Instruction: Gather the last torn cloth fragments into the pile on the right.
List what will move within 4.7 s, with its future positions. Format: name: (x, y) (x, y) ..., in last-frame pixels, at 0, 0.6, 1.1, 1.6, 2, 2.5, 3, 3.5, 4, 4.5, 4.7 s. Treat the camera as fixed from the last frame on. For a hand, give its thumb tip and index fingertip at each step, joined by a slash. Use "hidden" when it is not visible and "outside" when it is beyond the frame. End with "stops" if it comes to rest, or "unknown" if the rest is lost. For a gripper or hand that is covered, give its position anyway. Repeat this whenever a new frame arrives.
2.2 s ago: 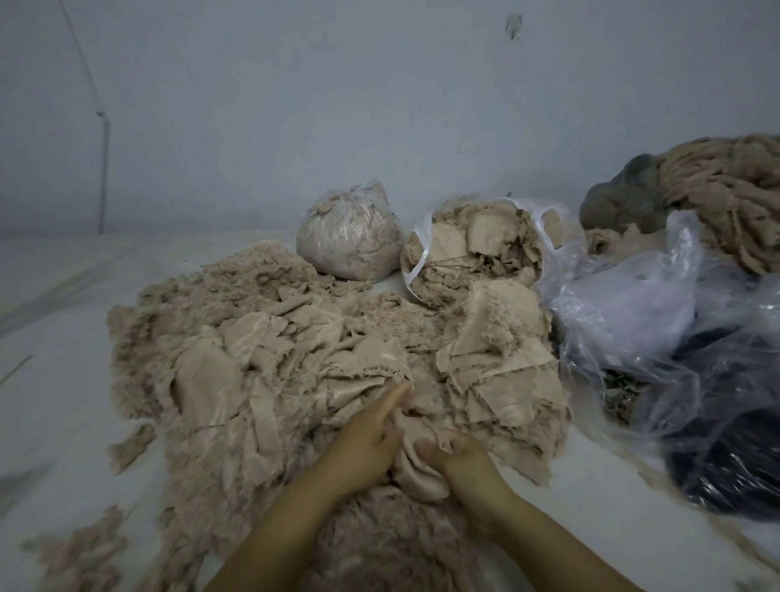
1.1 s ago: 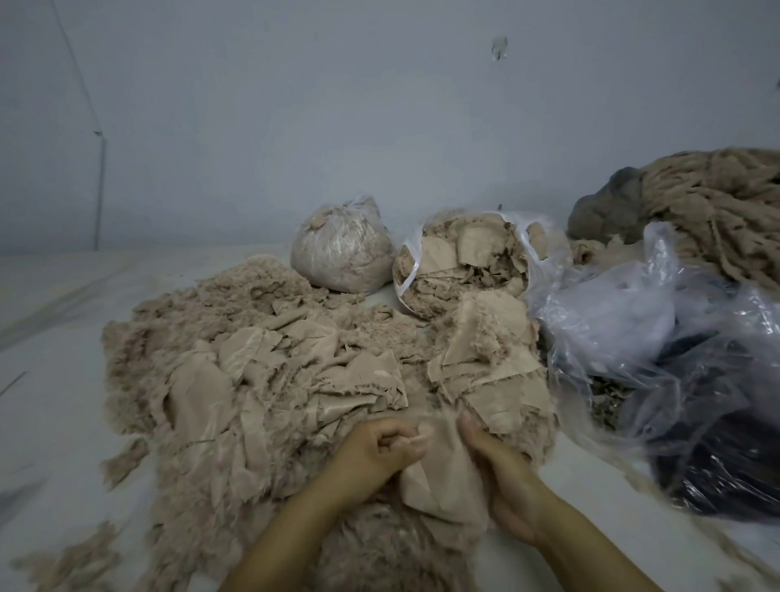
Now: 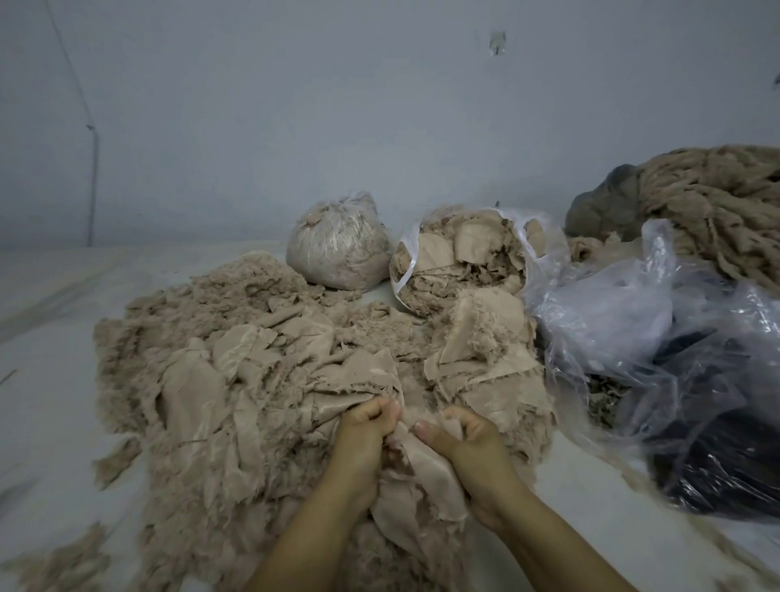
beige cloth scrap: (427, 474) (450, 411) (488, 322) (487, 342) stops
beige cloth scrap: hidden hidden (369, 501) (416, 483) (420, 469) (426, 458) (431, 467) (425, 481) (411, 488) (448, 473) (448, 481)
left hand: (401, 405)/(405, 423) (419, 412)/(425, 434) (372, 401)/(377, 418) (422, 444)/(423, 450) (411, 427)/(396, 450) (427, 427)/(422, 439) (368, 380)/(382, 402) (416, 404)/(408, 430) (428, 420)/(411, 437) (386, 401)/(393, 391) (436, 421)/(444, 447)
right hand: (414, 426)/(431, 435) (467, 373)/(477, 379) (497, 292)/(515, 288) (446, 445)/(459, 455) (401, 483)/(413, 450) (416, 454)/(425, 461) (450, 430)/(463, 461) (418, 457)/(426, 461) (413, 449)/(405, 457) (464, 425)/(441, 444) (460, 423)/(432, 432)

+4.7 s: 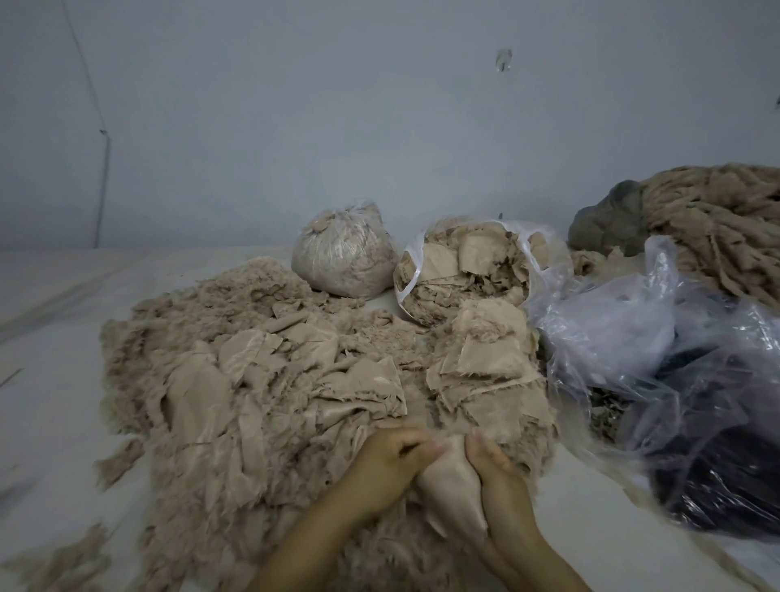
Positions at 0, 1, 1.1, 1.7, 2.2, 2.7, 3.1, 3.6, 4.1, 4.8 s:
beige cloth scrap: (451, 488) (434, 470) (461, 461) (451, 441) (489, 332) (495, 347) stops
beige cloth scrap: hidden hidden hidden hidden (369, 449) (398, 463) (392, 476) (402, 492) (400, 470) (434, 412)
left hand: (439, 429)/(446, 455) (414, 419)/(422, 447) (375, 399)/(379, 431) (416, 410)/(414, 440) (389, 459)/(365, 415) (407, 461)/(401, 451) (359, 424)/(376, 435) (392, 434)/(398, 448) (394, 415)/(392, 441) (353, 409)/(359, 435)
right hand: (463, 431)/(435, 441) (457, 417)/(442, 428) (487, 416)/(471, 418) (465, 399)/(487, 436) (459, 353)/(464, 331) (377, 430)/(376, 443) (402, 405)/(403, 430) (399, 438)/(394, 443) (405, 435)/(402, 446) (466, 362)/(460, 383)

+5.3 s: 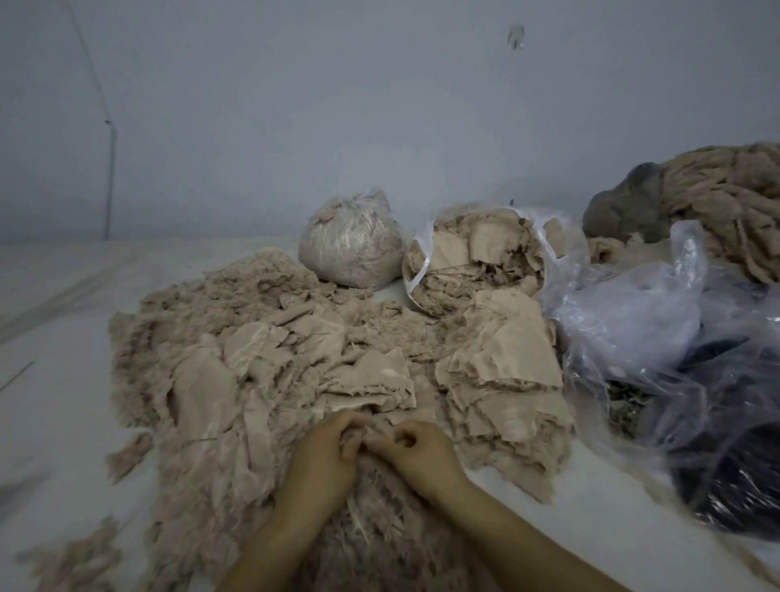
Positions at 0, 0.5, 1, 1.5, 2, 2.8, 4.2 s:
beige cloth scrap: (373, 433) (402, 440) (409, 459) (417, 463) (430, 446) (511, 344) hidden
beige cloth scrap: hidden hidden hidden hidden hidden (376, 472) (505, 347)
left hand: (357, 429)/(375, 425) (371, 391)/(386, 373) (379, 391)/(387, 416) (388, 377)/(413, 406) (372, 398)/(372, 424) (404, 387)/(405, 408) (366, 434)/(370, 390)
right hand: (365, 435)/(392, 456) (423, 416)/(431, 429) (411, 417)/(405, 423) (406, 463)/(396, 446) (469, 401)/(457, 415) (433, 428)/(411, 458) (405, 458)/(411, 463)

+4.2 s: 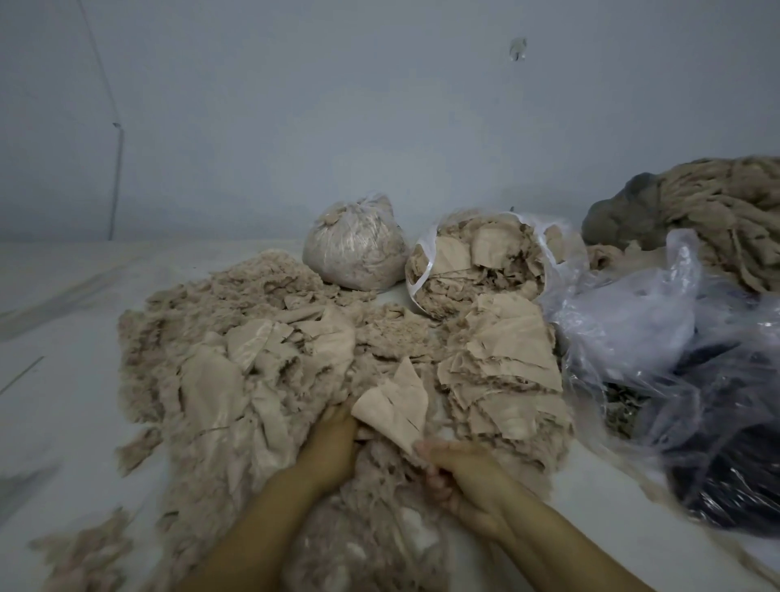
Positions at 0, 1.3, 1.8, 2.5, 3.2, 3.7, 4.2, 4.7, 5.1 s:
beige cloth scrap: (395, 409) (481, 432) (505, 352) (517, 363) (517, 363) (517, 363) hidden hidden hidden
beige cloth scrap: hidden hidden (389, 460) (408, 421) (425, 410) (458, 417) (500, 352) stops
beige cloth scrap: hidden hidden hidden (369, 515) (369, 526) (355, 517) (389, 489) (447, 453) (433, 454)
left hand: (371, 431)/(375, 388) (370, 397)/(354, 428) (405, 427)/(401, 445) (404, 409)/(410, 415) (446, 442)/(441, 426) (390, 423)/(378, 455) (400, 379)/(415, 386) (397, 393)/(393, 423) (403, 397)/(416, 406)
right hand: (410, 453)/(417, 458) (481, 380)/(471, 390) (479, 359)/(480, 373) (429, 426)/(429, 418) (451, 384)/(431, 396) (480, 382)/(478, 379) (435, 377)/(440, 379) (438, 409)/(448, 427) (438, 398)/(440, 416)

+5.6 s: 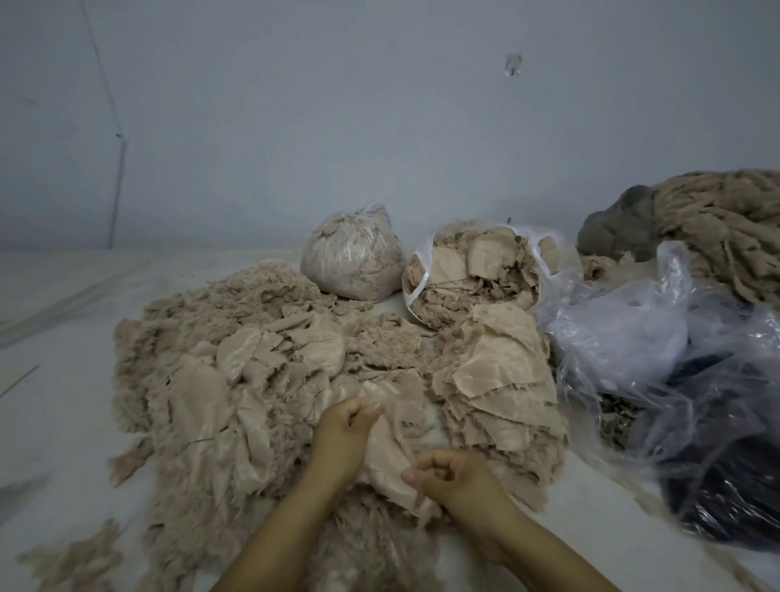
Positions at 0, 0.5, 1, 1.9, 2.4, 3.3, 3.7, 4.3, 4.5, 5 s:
beige cloth scrap: (390, 461) (383, 448) (469, 360) (499, 339) (499, 339) (499, 339) (499, 339) hidden hidden hidden
beige cloth scrap: hidden hidden hidden (389, 446) (409, 430) (439, 456) (444, 467) (497, 356) (495, 373) (495, 373)
left hand: (376, 402)/(374, 424) (363, 387)/(367, 415) (359, 404)/(372, 396) (384, 435)/(395, 440) (360, 429)/(361, 387) (434, 385)/(435, 408) (416, 390)/(421, 406) (397, 480)/(399, 426) (385, 507)/(395, 427) (368, 507)/(356, 490)
right hand: (402, 476)/(406, 484) (390, 484)/(397, 500) (484, 341)/(476, 352) (377, 382)/(371, 408) (441, 390)/(441, 396) (442, 379)/(414, 405) (418, 440)/(415, 447) (448, 391)/(451, 381) (394, 488)/(394, 492) (396, 420)/(404, 433)

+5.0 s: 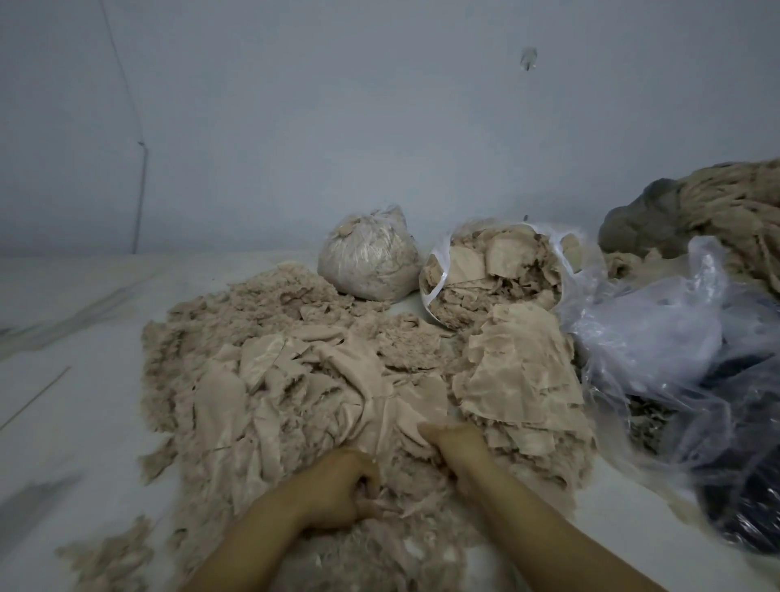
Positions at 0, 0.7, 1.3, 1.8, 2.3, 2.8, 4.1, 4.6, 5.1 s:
beige cloth scrap: (420, 413) (432, 451) (451, 443) (461, 471) (432, 484) (414, 458) (395, 444) (392, 426) (513, 329)
left hand: (390, 508)/(378, 491) (394, 423)/(416, 409) (446, 426)/(450, 434) (389, 386)/(393, 410) (447, 423)/(446, 430) (385, 392)/(385, 402) (408, 391)/(402, 416) (385, 365)/(402, 377) (393, 422)/(369, 410)
right hand: (416, 421)/(425, 434) (433, 437)/(419, 439) (438, 457)/(443, 411) (465, 426)/(469, 443) (441, 426)/(448, 454) (446, 430)/(464, 452) (450, 461)/(456, 462) (417, 491)/(413, 460) (531, 309)/(545, 298)

